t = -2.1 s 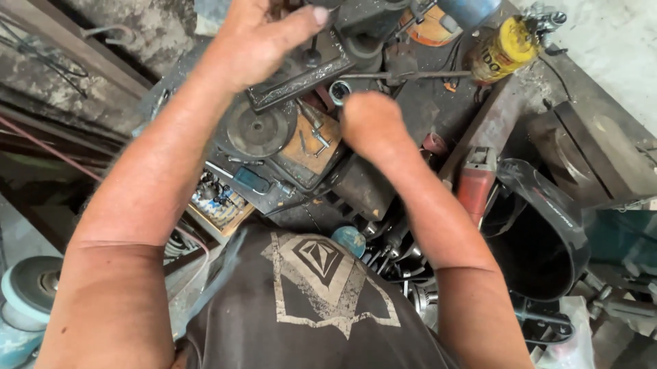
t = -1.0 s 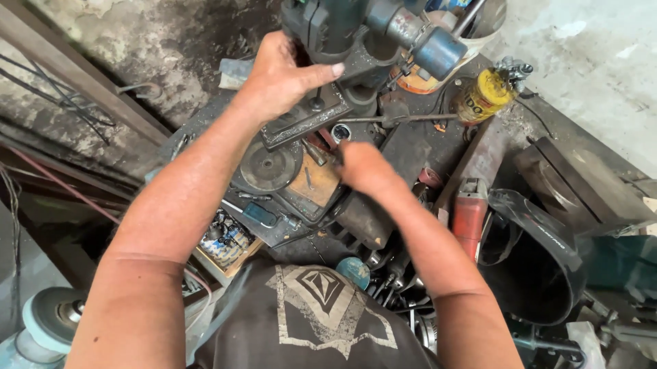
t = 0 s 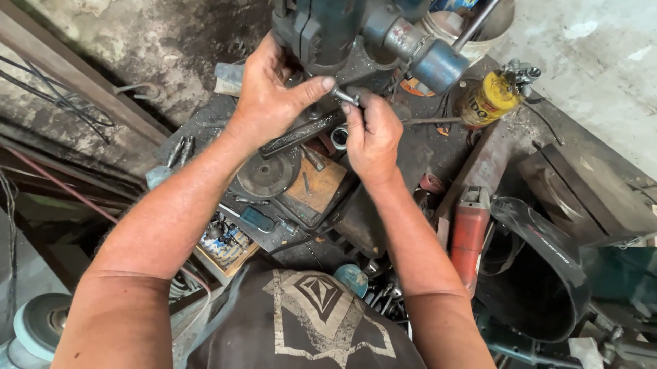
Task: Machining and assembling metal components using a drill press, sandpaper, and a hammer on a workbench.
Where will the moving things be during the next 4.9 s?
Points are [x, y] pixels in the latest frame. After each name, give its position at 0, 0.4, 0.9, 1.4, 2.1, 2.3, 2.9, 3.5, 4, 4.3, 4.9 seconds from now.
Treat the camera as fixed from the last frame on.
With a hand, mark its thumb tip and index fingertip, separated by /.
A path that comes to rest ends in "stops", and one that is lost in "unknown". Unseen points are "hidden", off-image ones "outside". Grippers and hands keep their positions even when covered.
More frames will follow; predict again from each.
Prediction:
metal T-handle chuck key: [346, 96] hidden hidden hidden hidden hidden hidden hidden hidden [307, 162] hidden
curled red sandpaper strip: [327, 144] [327, 144] [327, 144] [327, 144] [331, 157] [330, 160] [328, 172] [325, 186] [286, 159] [266, 154] [298, 142]
left hand: [334, 80]/[315, 36] [344, 79]/[314, 65] [277, 79]/[275, 65] [257, 112]/[248, 99] [278, 117]/[279, 108] [278, 115]/[276, 103] [151, 52]/[155, 60] [283, 181]/[294, 160] [284, 152]/[281, 153] [267, 144]/[274, 136] [295, 135]/[298, 134]
right hand: [348, 104]/[353, 97] [352, 91]/[347, 108] [359, 133]/[363, 148] [350, 183]/[347, 180] [334, 158]/[340, 167] [348, 163]/[352, 164] [352, 159]/[349, 160] [348, 184]/[362, 183] outside/[443, 26] outside/[367, 29] [376, 52]/[386, 64]

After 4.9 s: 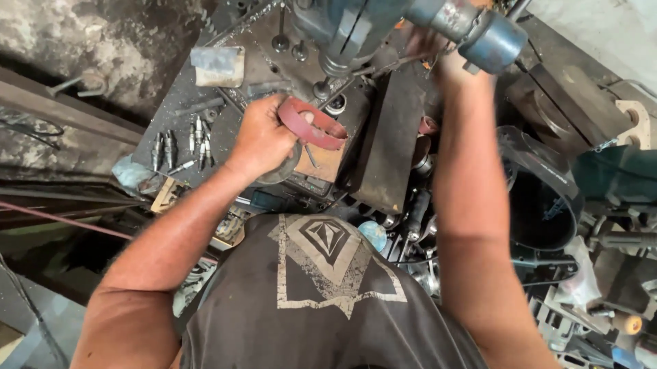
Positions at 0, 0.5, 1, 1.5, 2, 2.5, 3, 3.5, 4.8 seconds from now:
curled red sandpaper strip: [311, 124] [312, 118] [306, 113] [306, 114] [306, 122] [302, 109] [306, 107] [304, 104] hidden
small gray sandpaper piece: [269, 90] [269, 90] [269, 90] [269, 90] [269, 90] hidden hidden hidden [327, 136]
left hand: [309, 119]/[310, 117] [323, 106]/[324, 108] [319, 104]/[322, 106] [321, 103]/[320, 105] [319, 115]/[317, 113] [314, 106]/[317, 101] [317, 102]/[320, 100] [316, 104]/[318, 100] [321, 138]/[311, 129]
right hand: [397, 17]/[411, 31] [337, 107]/[338, 121] [330, 104]/[333, 120] [331, 104]/[332, 119] [326, 119]/[329, 129] [325, 102]/[340, 122] [327, 99]/[341, 120] [326, 99]/[341, 120] [332, 129]/[329, 136]

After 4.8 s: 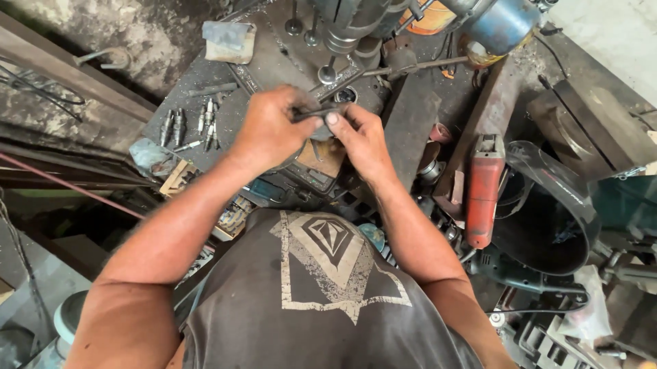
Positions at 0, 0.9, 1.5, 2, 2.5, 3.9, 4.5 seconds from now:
small gray sandpaper piece: [320, 116] [325, 97] [325, 98] [323, 96] [327, 95] [322, 96] [331, 109]
left hand: [318, 123]/[310, 113] [318, 91]/[317, 96] [317, 95]/[315, 99] [316, 92]/[315, 97] [319, 88]/[315, 99] [313, 89]/[322, 85] [320, 104]/[322, 98]
right hand: [331, 114]/[328, 122] [335, 81]/[336, 100] [338, 86]/[341, 102] [335, 85]/[339, 102] [339, 82]/[341, 103] [336, 88]/[336, 88] [344, 99]/[339, 101]

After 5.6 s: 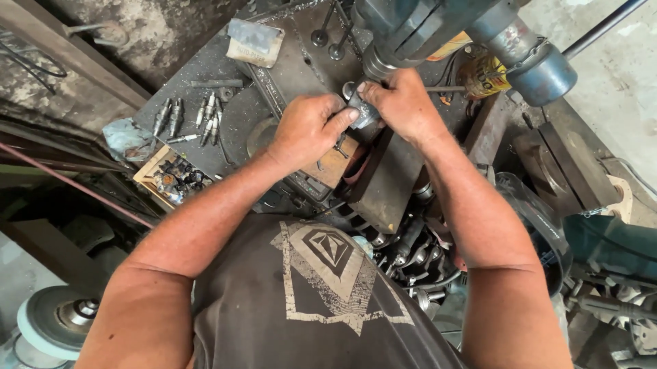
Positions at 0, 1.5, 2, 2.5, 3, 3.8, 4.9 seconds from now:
small gray sandpaper piece: [361, 110] [359, 112] [360, 114] [361, 110] [365, 112] [365, 115] [341, 115]
left hand: [357, 112]/[336, 127] [351, 110]/[336, 119] [351, 114]/[338, 124] [352, 108]/[337, 122] [355, 116]/[338, 128] [355, 121]/[340, 133] [333, 111]/[331, 115]
right hand: [362, 89]/[361, 101] [357, 85]/[359, 99] [359, 88]/[363, 101] [359, 87]/[361, 92] [367, 88]/[371, 106] [367, 91]/[362, 83] [353, 103]/[351, 104]

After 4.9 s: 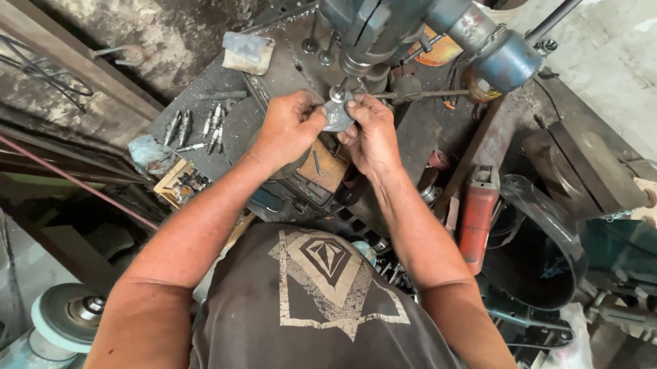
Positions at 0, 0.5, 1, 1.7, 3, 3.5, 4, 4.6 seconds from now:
small gray sandpaper piece: [336, 117] [333, 118] [330, 119] [335, 123] [303, 89] stops
left hand: [327, 112]/[325, 116] [322, 113]/[325, 114] [320, 114]/[320, 117] [320, 123]/[318, 130] [349, 80]/[318, 64] unknown

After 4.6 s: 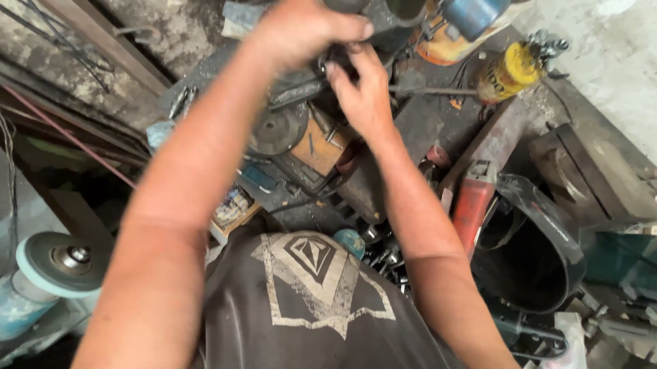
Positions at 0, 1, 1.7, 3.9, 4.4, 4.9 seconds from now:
steel engine valve: [324, 65] [275, 116] [326, 21] hidden hidden hidden
steel engine valve: [308, 13] [308, 13] [285, 9] hidden hidden hidden
left hand: [369, 20]/[355, 18] [284, 91]/[283, 82] [290, 6]/[283, 9] [358, 14]/[323, 15] [364, 28]/outside [370, 14]/outside
right hand: [336, 63]/[338, 42] [281, 107]/[288, 111] [324, 21]/[330, 22] [341, 36]/[354, 53] outside outside

